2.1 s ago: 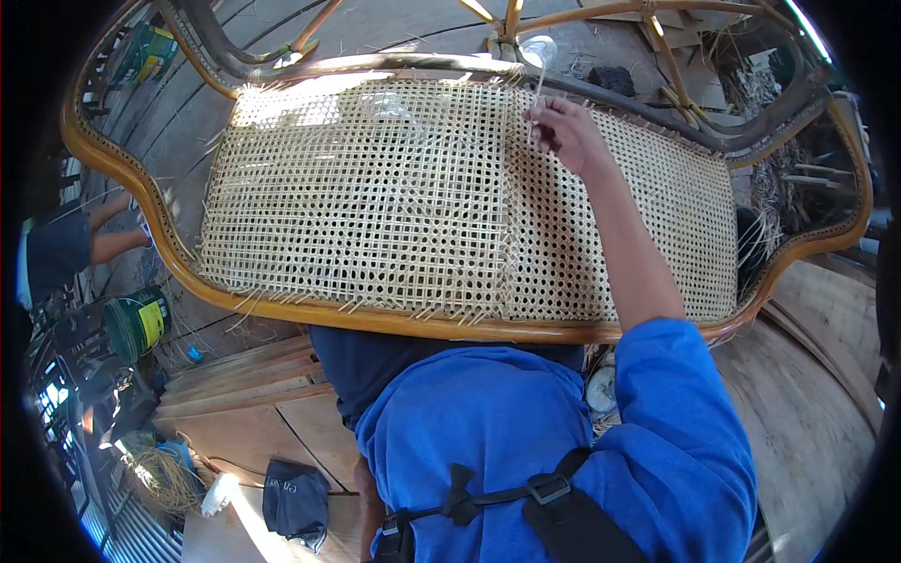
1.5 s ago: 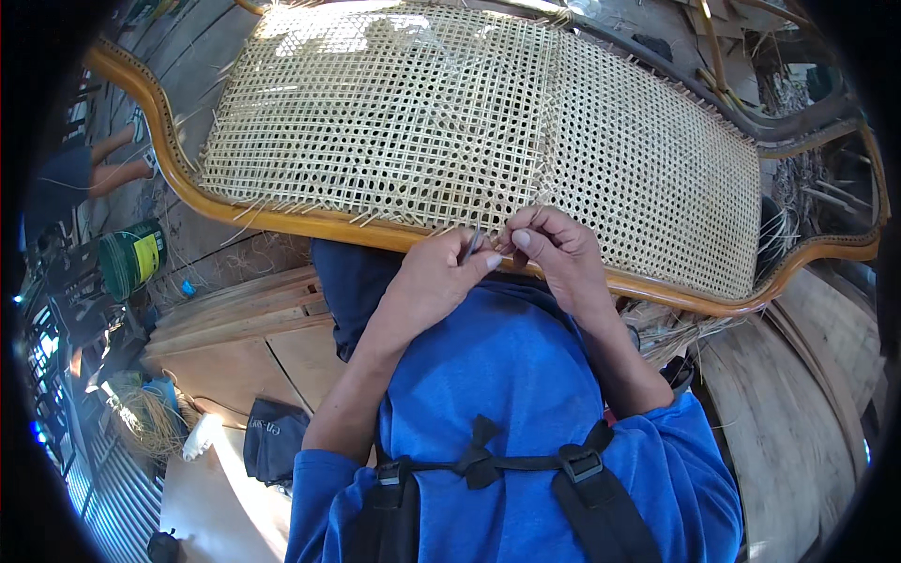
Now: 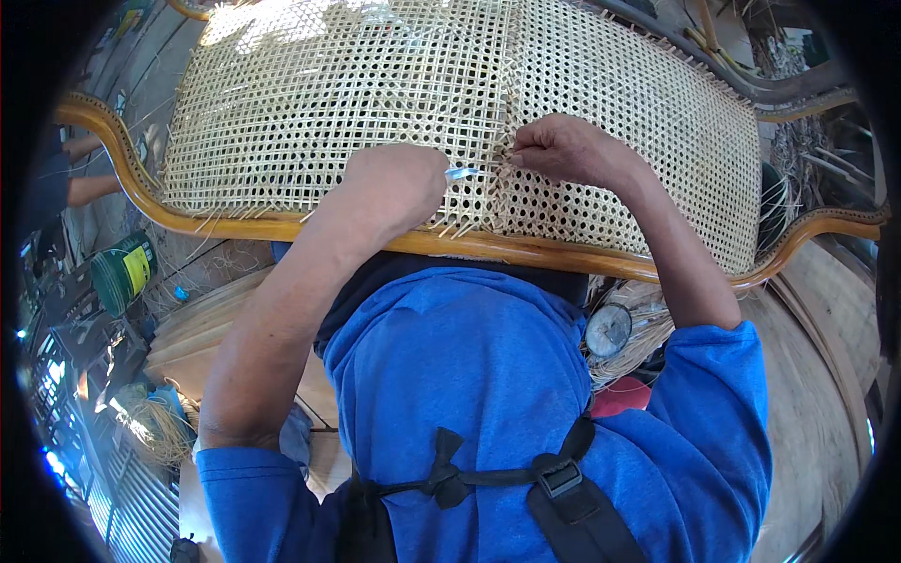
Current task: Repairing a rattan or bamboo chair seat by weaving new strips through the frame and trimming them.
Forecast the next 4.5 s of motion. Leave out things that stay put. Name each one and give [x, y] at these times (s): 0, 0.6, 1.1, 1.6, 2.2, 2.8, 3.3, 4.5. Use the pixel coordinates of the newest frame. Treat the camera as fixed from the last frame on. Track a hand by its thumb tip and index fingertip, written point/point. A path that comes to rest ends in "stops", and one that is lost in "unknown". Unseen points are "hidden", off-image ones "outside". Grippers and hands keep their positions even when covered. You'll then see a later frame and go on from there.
small knife with dark wrapped handle: [450, 175] [424, 161] [465, 168] [394, 214] hidden hidden [392, 166] [439, 230]
thin rattan strip: [501, 162] [502, 161] [485, 158] [500, 143] [485, 174] [552, 94] [533, 160] [494, 174]
left hand: [437, 178]/[417, 186] [456, 172]/[443, 175] [460, 174]/[433, 169] [423, 206]/[380, 215] [427, 189]/[386, 204] [431, 188]/[392, 207] [423, 186]/[396, 181] [447, 235]/[421, 226]
right hand: [515, 159]/[527, 165] [512, 167]/[523, 171] [489, 157]/[508, 163] [510, 138]/[516, 136] [493, 174]/[498, 161] [595, 79]/[576, 77] [553, 148]/[547, 144] [502, 169]/[508, 161]

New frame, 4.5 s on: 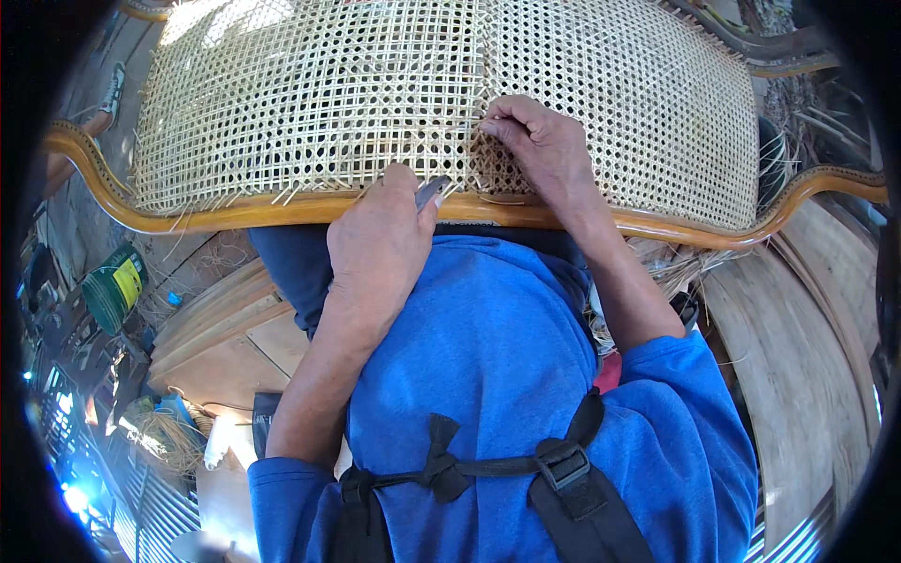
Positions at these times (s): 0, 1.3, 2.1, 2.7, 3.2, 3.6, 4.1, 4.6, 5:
small knife with dark wrapped handle: [424, 196] [400, 141] [422, 118] [405, 120] [405, 190] [469, 90] [433, 137] [428, 127] [422, 114]
thin rattan strip: [479, 131] [486, 119] [476, 120] [505, 114] [481, 110] [495, 108] [493, 107] [496, 92] [514, 84]
left hand: [432, 200]/[404, 193] [415, 147]/[406, 150] [445, 121]/[439, 134] [415, 115]/[404, 120] [411, 192]/[388, 203] [475, 95]/[466, 105] [478, 116]/[472, 128] [466, 109]/[455, 124] [461, 90]/[433, 117]
right hand: [487, 125]/[493, 117] [506, 126]/[494, 105] [492, 122]/[489, 105] [523, 104]/[534, 110] [493, 104]/[496, 102] [499, 112]/[502, 107] [513, 100]/[514, 97] [524, 92]/[516, 90] [534, 85]/[526, 87]

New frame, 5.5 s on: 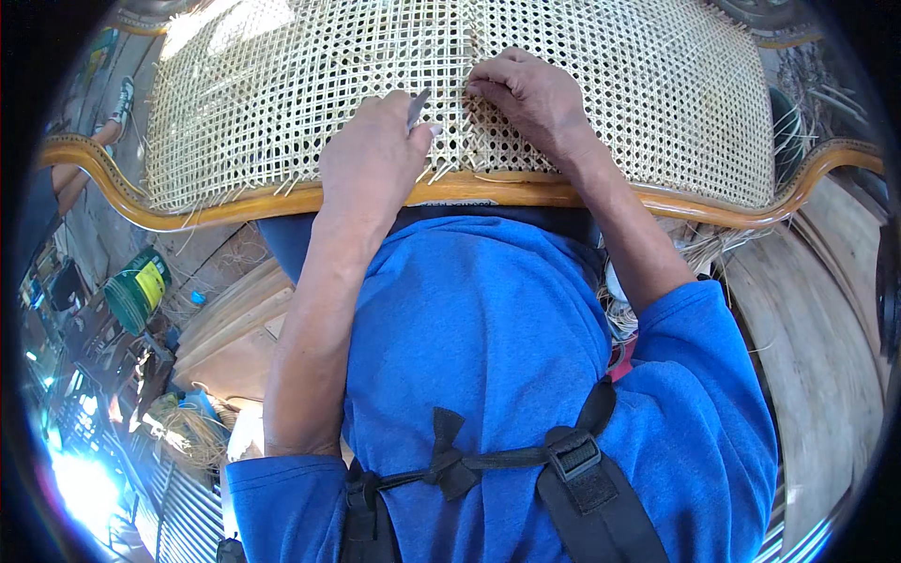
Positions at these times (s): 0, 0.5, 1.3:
small knife with dark wrapped handle: [414, 113] [439, 116] [425, 162]
thin rattan strip: [466, 90] [468, 94] [496, 70]
left hand: [430, 124]/[401, 133] [431, 127]/[416, 137] [440, 145]/[467, 101]
right hand: [474, 85]/[472, 76] [476, 93]/[478, 83] [514, 54]/[520, 50]

